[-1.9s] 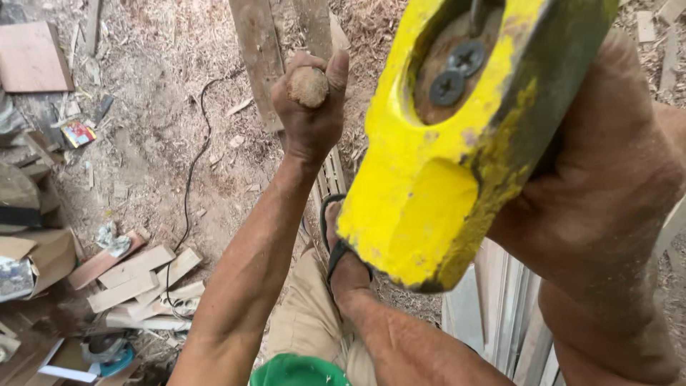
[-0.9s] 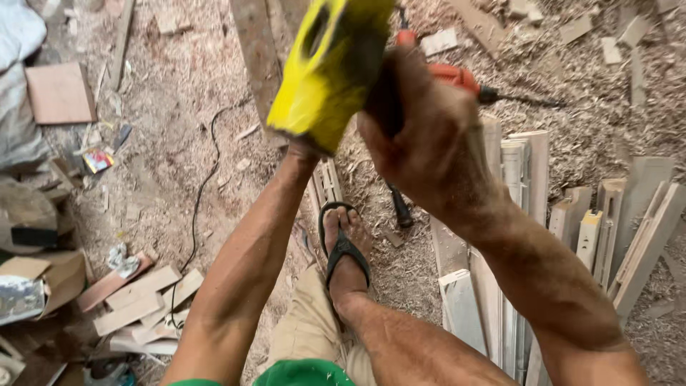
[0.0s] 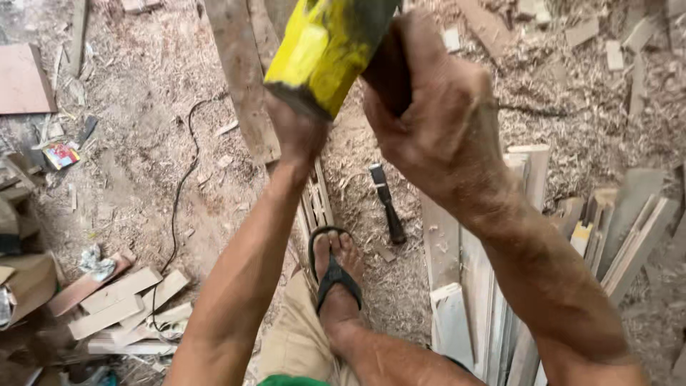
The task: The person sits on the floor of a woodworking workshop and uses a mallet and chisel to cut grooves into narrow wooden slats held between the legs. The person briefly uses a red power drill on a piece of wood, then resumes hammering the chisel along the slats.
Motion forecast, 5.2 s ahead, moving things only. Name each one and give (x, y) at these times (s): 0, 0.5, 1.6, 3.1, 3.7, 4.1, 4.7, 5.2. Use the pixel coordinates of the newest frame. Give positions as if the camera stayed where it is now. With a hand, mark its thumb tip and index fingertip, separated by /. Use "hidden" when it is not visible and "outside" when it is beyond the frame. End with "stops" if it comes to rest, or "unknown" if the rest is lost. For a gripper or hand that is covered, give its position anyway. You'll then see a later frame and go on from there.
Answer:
yellow-headed hammer: (338, 45) (279, 8) (328, 29) (347, 71) (348, 82) (365, 79) (370, 92) (377, 81)
narrow chisel with wooden-topped handle: (289, 61) (295, 62) (297, 76) (277, 47) (260, 39) (283, 96) (252, 110) (273, 115)
left hand: (315, 75)/(322, 68) (312, 54)/(308, 52) (315, 50)/(312, 59) (293, 51)/(296, 67) (287, 26)/(290, 50) (296, 68)/(301, 91) (273, 83)/(277, 99) (296, 90)/(299, 108)
right hand: (376, 82)/(388, 61) (318, 50)/(314, 14) (370, 56)/(370, 24) (370, 111)/(368, 76) (373, 127)/(368, 95) (380, 124)/(383, 101) (378, 140)/(389, 117) (372, 131)/(388, 98)

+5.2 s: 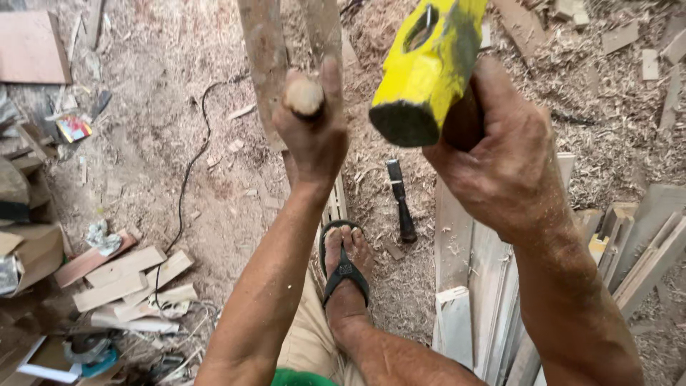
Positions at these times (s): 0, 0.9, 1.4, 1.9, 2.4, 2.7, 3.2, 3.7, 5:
yellow-headed hammer: (434, 66) (393, 54) (415, 114) (448, 123) (490, 152) (512, 189) (355, 186) (397, 166) (468, 172)
narrow chisel with wooden-topped handle: (304, 99) (316, 43) (313, 34) (345, 197) (270, 168) (324, 175) (330, 181) (336, 186) (297, 118)
left hand: (332, 73)/(333, 93) (326, 29)/outside (320, 37)/outside (395, 163)/(373, 178) (301, 137)/(303, 158) (361, 150)/(350, 171) (354, 142)/(356, 126) (367, 173)/(358, 168) (269, 65)/(298, 103)
right hand: (421, 124)/(443, 87) (404, 108)/(416, 82) (422, 155)/(429, 132) (435, 164)/(449, 146) (459, 193)/(474, 174) (469, 231)/(496, 202) (406, 218)/(406, 203) (412, 204)/(417, 193) (444, 198)/(455, 185)

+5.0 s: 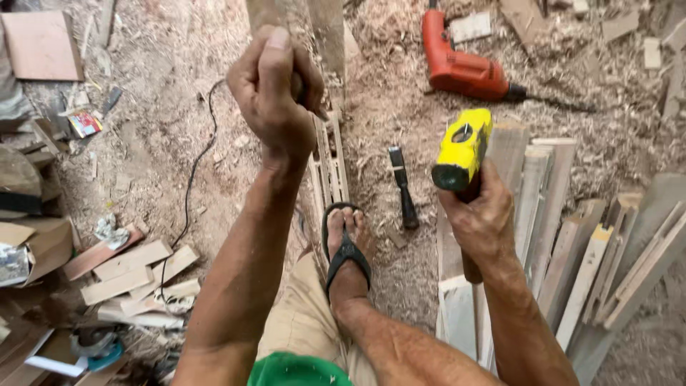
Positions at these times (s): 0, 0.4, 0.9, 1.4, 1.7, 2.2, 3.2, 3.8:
yellow-headed hammer: (464, 152) (472, 161) (471, 172) (422, 161) (452, 165) (345, 173) (340, 144) (334, 123)
narrow chisel with wooden-topped handle: (298, 91) (331, 106) (332, 116) (289, 107) (306, 110) hidden hidden hidden
left hand: (272, 39)/(299, 78) (316, 64)/(327, 97) (330, 80)/(335, 98) (331, 85)/(322, 97) (347, 93)/(338, 105) (353, 120)/(334, 104) (358, 104)/(352, 80) (341, 89)/(345, 67)
right hand: (441, 178)/(451, 167) (442, 188)/(456, 169) (436, 205)/(463, 168) (446, 191)/(456, 179) (450, 183)/(464, 164) (387, 161)/(385, 149) (366, 157)/(375, 132) (377, 135)/(373, 114)

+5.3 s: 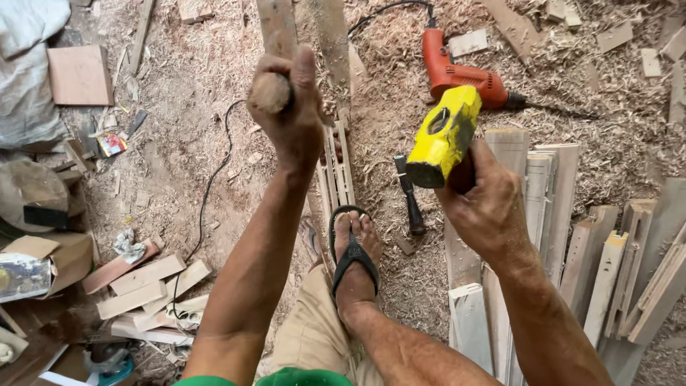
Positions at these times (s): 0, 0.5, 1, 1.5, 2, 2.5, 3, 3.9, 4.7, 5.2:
yellow-headed hammer: (447, 137) (445, 146) (440, 161) (452, 165) (450, 173) (435, 157) (455, 153) (369, 118) (386, 225) (434, 156)
narrow chisel with wooden-topped handle: (273, 96) (302, 94) (314, 115) (308, 66) (285, 82) (292, 75) (334, 91) hidden (328, 50) (284, 79)
left hand: (301, 59)/(308, 76) (331, 65)/(332, 83) (343, 88)/(342, 105) (335, 61)/(324, 62) (314, 54)/(315, 71) (327, 52)/(323, 70) (362, 73)/(353, 88) (342, 79)/(354, 84) (352, 47)/(346, 53) (316, 54)/(311, 63)
right hand: (435, 171)/(448, 157) (435, 181)/(449, 159) (438, 187)/(450, 157) (443, 196)/(458, 171) (442, 201)/(461, 174) (446, 193)/(458, 167) (446, 189)/(464, 162) (401, 145)/(401, 132) (400, 251)/(404, 236) (423, 183)/(430, 179)

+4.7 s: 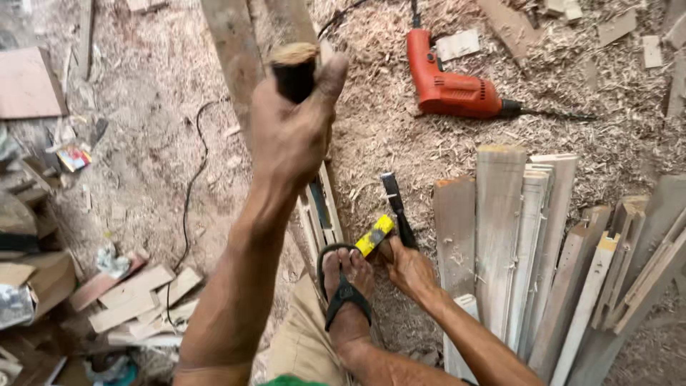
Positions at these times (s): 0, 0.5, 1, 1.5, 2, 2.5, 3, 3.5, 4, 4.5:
yellow-headed hammer: (375, 236) (417, 190) (467, 299) (343, 164) (314, 72) (291, 116) (282, 81) (291, 38) (287, 76) (375, 141)
narrow chisel with wooden-topped handle: (296, 84) (244, 140) (312, 169) (284, 86) (302, 127) hidden hidden hidden (277, 56) (276, 58)
left hand: (324, 82)/(318, 83) (279, 113)/(276, 116) (348, 142)/(335, 142) (338, 97)/(326, 87) (327, 90)/(315, 84) (336, 97)/(327, 91) (326, 88)/(320, 84) unknown
right hand: (392, 262)/(395, 247) (412, 208)/(420, 202) (426, 249)/(462, 213) (387, 172)/(388, 162) (369, 111)/(379, 92) (372, 136)/(369, 114) (363, 99)/(358, 87) (355, 67)/(350, 37) (354, 104)/(346, 87) (396, 185)/(399, 167)

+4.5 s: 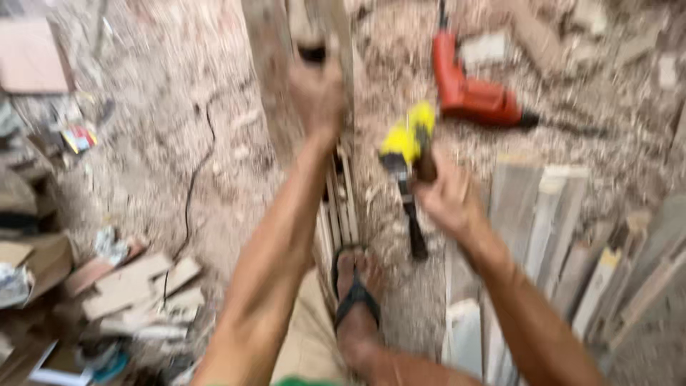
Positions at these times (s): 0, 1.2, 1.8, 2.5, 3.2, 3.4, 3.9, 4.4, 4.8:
yellow-headed hammer: (411, 139) (395, 256) (400, 267) (403, 250) (388, 296) (398, 280) (420, 352) stops
narrow chisel with wooden-topped handle: (311, 49) (326, 40) (318, 98) (291, 106) (316, 84) (324, 105) (430, 230) (410, 211) (426, 229)
wide-bladed black chisel: (412, 217) (412, 217) (412, 217) (412, 217) (412, 217) (412, 217) (412, 217) (413, 211) (482, 264)
left hand: (335, 30)/(333, 57) (339, 10)/outside (337, 105)/(339, 93) (301, 123)/(319, 113) (329, 90)/(348, 111) (354, 105)/(369, 83) (443, 243)/(453, 240) (418, 240)/(426, 232) (445, 275)/(459, 270)
right hand: (417, 184)/(422, 166) (400, 266)/(402, 250) (398, 261)/(405, 252) (402, 266)/(407, 253) (401, 261)/(401, 237) (399, 263)/(409, 238) (434, 264)/(440, 264) (417, 256)/(431, 242) (470, 263)/(490, 266)

